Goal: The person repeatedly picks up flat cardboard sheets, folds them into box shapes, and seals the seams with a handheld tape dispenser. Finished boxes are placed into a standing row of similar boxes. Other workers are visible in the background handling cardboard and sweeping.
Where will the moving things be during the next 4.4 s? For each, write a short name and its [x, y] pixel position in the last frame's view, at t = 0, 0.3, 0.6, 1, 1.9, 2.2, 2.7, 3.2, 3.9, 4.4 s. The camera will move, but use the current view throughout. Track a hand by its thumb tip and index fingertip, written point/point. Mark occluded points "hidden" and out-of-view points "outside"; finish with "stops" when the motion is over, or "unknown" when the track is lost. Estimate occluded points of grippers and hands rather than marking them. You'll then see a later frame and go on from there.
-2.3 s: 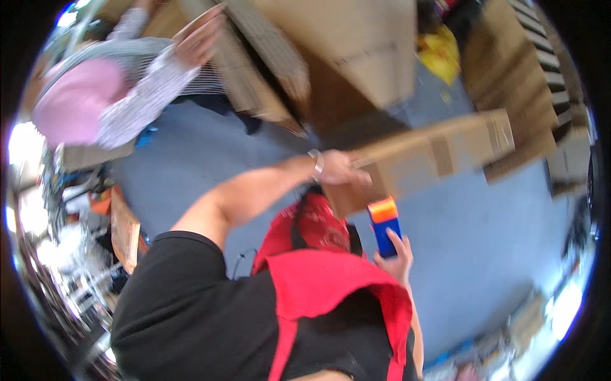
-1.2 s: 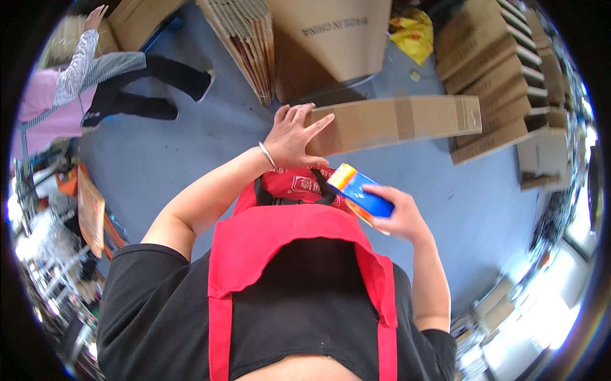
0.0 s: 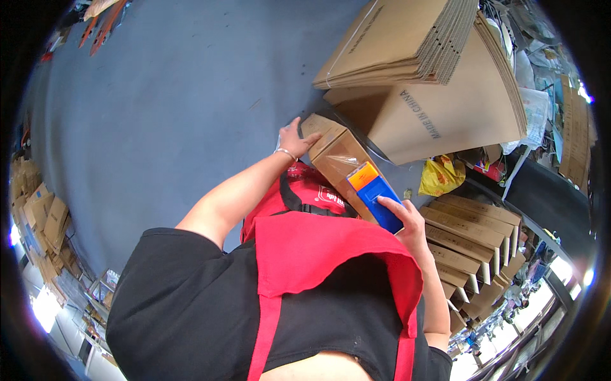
blue and orange tape dispenser: [376, 196] [374, 180] [411, 232] [453, 257] [397, 268] [399, 340] outside [335, 323] [329, 313] [385, 335]
narrow brown cardboard box: [351, 171] [367, 187] [382, 198] [390, 208] [357, 222] [394, 281] [421, 319] [369, 307] [374, 290] [400, 332]
left hand: [314, 129]/[305, 124] [354, 146]/[339, 120] [361, 160]/[377, 134] [355, 155]/[374, 121] [332, 136]/[331, 156] [383, 131]/[381, 152] [317, 280]/[349, 277] [406, 289]/[405, 269] [389, 276]/[392, 268] [405, 327]/[407, 323]
right hand: [381, 227]/[381, 196] [373, 208]/[375, 179] [402, 240]/[400, 220] [449, 269]/[461, 250] [396, 263]/[390, 261] [392, 341]/[387, 339] [324, 374]/[323, 374] [343, 323]/[339, 318] [334, 314]/[330, 309] [389, 336]/[388, 331]

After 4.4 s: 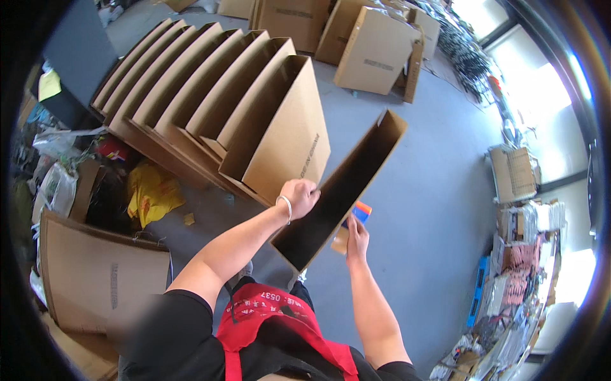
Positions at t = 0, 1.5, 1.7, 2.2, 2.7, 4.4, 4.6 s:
blue and orange tape dispenser: [353, 223] [197, 240] [158, 208] [52, 221] [96, 273] [229, 323] [210, 321]
narrow brown cardboard box: [339, 190] hidden hidden hidden hidden outside outside
narrow brown cardboard box: [103, 276] [103, 276] [105, 284] [112, 311] [136, 315] [207, 351] [216, 345]
left hand: [318, 193]/[309, 195] [60, 246]/[53, 249] [65, 254]/[52, 254] [72, 273]/[68, 275] [96, 372]/[93, 376] outside outside
right hand: [351, 216]/[347, 213] [198, 250]/[197, 241] [154, 214]/[157, 205] [60, 236]/[58, 228] [104, 285]/[102, 273] [217, 326]/[231, 319] [217, 335]/[221, 327]

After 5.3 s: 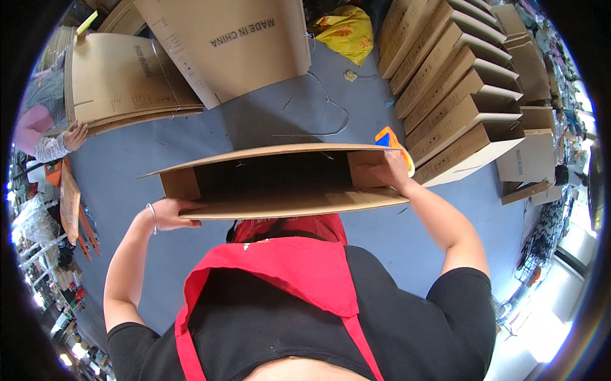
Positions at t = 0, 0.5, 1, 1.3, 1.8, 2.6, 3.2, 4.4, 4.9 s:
blue and orange tape dispenser: [393, 149] [427, 99] [277, 98] [298, 102] [320, 120] [349, 113] [369, 109] [369, 149] [357, 134]
narrow brown cardboard box: [282, 181] [240, 130] [242, 163] [254, 156] [243, 154] [257, 151] [271, 127] [278, 106] [284, 109]
left hand: [200, 225]/[203, 203] [187, 179]/[176, 173] [216, 173]/[221, 163] [255, 166]/[253, 137] [236, 168]/[238, 153] [228, 178]/[245, 145] [308, 146]/[319, 98] [363, 99]/[364, 113] [325, 58]/[326, 64]
right hand: [370, 167]/[381, 158] [425, 89]/[418, 89] [288, 136]/[281, 118] [306, 135]/[298, 127] [311, 169]/[300, 147] [357, 133]/[378, 111] [379, 128]/[389, 113] [356, 181]/[390, 149] [354, 171]/[364, 139]

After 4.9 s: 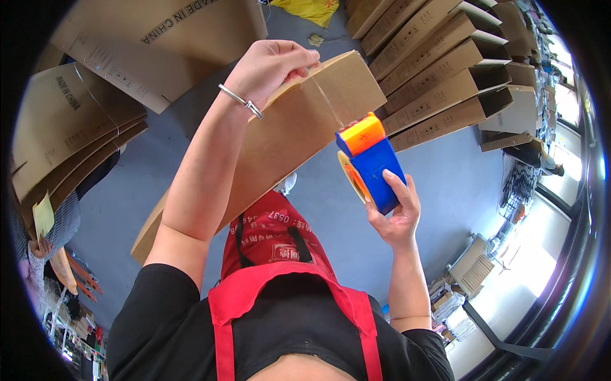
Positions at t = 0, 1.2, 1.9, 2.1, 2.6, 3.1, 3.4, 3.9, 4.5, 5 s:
blue and orange tape dispenser: [369, 164] [362, 152] [349, 161] [340, 156] [428, 126] [403, 81] [405, 84] [411, 60] [411, 153] [286, 166]
narrow brown cardboard box: [267, 148] [266, 149] [263, 161] [260, 157] [272, 158] [265, 160] [265, 163] [243, 152] [215, 153] [215, 153]
left hand: [316, 56]/[318, 64] [303, 116]/[273, 61] [286, 161]/[290, 101] [288, 158]/[287, 98] [379, 116]/[387, 122] [346, 108]/[314, 113] [366, 128]/[348, 89] [371, 123]/[356, 112] [396, 129]/[398, 104] [282, 150]/[284, 155]
right hand: [370, 209]/[384, 176] [358, 184]/[370, 153] [346, 172]/[344, 148] [340, 163]/[337, 141] [454, 149]/[446, 129] [432, 91]/[410, 85] [430, 91]/[413, 84] [402, 88]/[389, 82] [405, 177]/[420, 148] [260, 166]/[256, 126]

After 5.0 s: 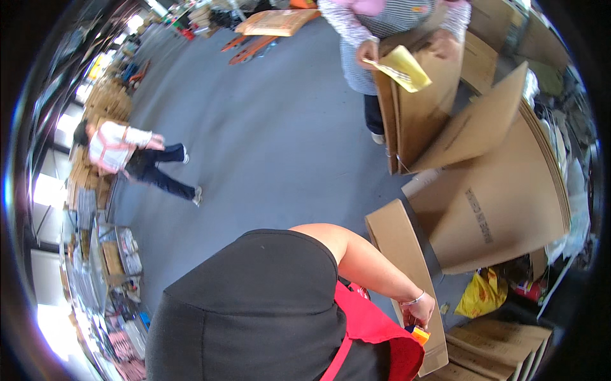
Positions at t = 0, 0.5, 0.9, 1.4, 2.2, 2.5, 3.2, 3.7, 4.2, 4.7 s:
blue and orange tape dispenser: [418, 335] [423, 304] [418, 304] [392, 328] [384, 314] [385, 318] [353, 328] [365, 305] [365, 267] [353, 274]
narrow brown cardboard box: [406, 276] [406, 276] [406, 276] [406, 276] [403, 287] [407, 289] [409, 292] [420, 284] [426, 285] [411, 285]
left hand: [425, 332]/[421, 332] [431, 299]/[428, 300] [425, 299]/[423, 299] [428, 298]/[424, 300] [438, 287]/[445, 274] [425, 275]/[448, 260] [391, 266]/[430, 273] [395, 285]/[431, 277] [410, 245]/[404, 249] [412, 247]/[430, 237]
right hand: [417, 321]/[441, 320] [429, 267]/[453, 256] [423, 279]/[447, 269] [359, 334]/[388, 336] [361, 308]/[386, 317] [361, 312]/[385, 320] [334, 325]/[355, 328] [361, 301]/[378, 304] [331, 266]/[360, 273] [328, 271]/[352, 275]

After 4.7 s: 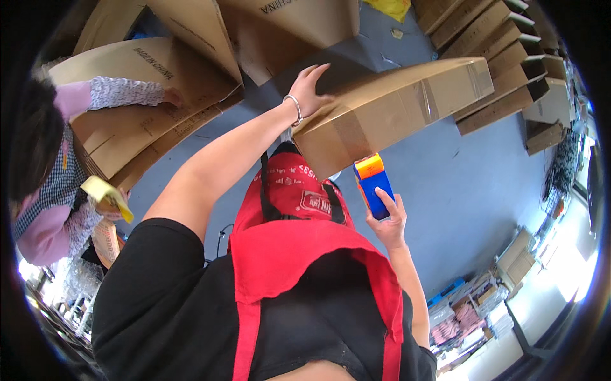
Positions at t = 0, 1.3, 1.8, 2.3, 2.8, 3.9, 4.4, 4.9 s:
blue and orange tape dispenser: [374, 186] [453, 142] [455, 64] [412, 111] [385, 133] hidden [390, 38] [451, 112]
narrow brown cardboard box: [391, 110] [397, 114] [377, 147] [377, 147] [377, 147] [324, 141] [396, 147] [420, 151]
left hand: [341, 104]/[327, 74] [394, 126]/[380, 91] [411, 76]/[401, 80] [364, 110]/[367, 108] [280, 151]/[284, 148] [325, 94]/[298, 93] [392, 118]/[338, 93] [446, 134]/[432, 112]
right hand: [369, 212]/[376, 190] [480, 153]/[465, 121] [480, 76]/[455, 55] [446, 122]/[420, 101] [424, 139]/[390, 135] [379, 79]/[363, 76] [398, 40]/[373, 28] [440, 117]/[423, 99]

